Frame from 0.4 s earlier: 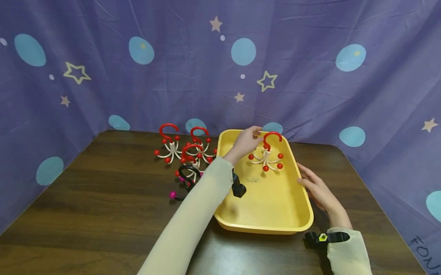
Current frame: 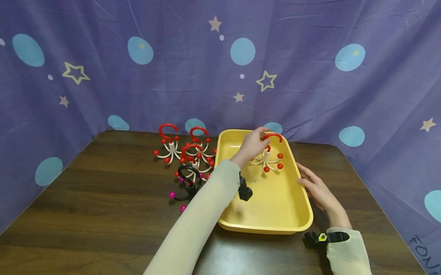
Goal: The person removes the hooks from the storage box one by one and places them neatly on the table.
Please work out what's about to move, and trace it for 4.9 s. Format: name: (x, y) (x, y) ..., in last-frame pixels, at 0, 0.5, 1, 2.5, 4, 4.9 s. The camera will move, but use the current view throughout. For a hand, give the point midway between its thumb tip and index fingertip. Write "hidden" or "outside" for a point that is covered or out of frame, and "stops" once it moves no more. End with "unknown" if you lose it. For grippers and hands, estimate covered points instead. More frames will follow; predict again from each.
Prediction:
red and white multi-prong hook: (266, 154) (265, 155) (263, 153) (214, 127) (158, 160) (157, 167)
left hand: (265, 135) (262, 137) (263, 134) (202, 100) (141, 137) (139, 148)

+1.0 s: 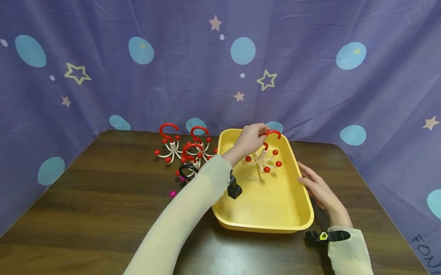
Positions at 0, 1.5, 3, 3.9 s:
red and white multi-prong hook: (264, 153) (214, 126) (159, 159) (158, 166)
left hand: (264, 134) (202, 99) (142, 137) (140, 148)

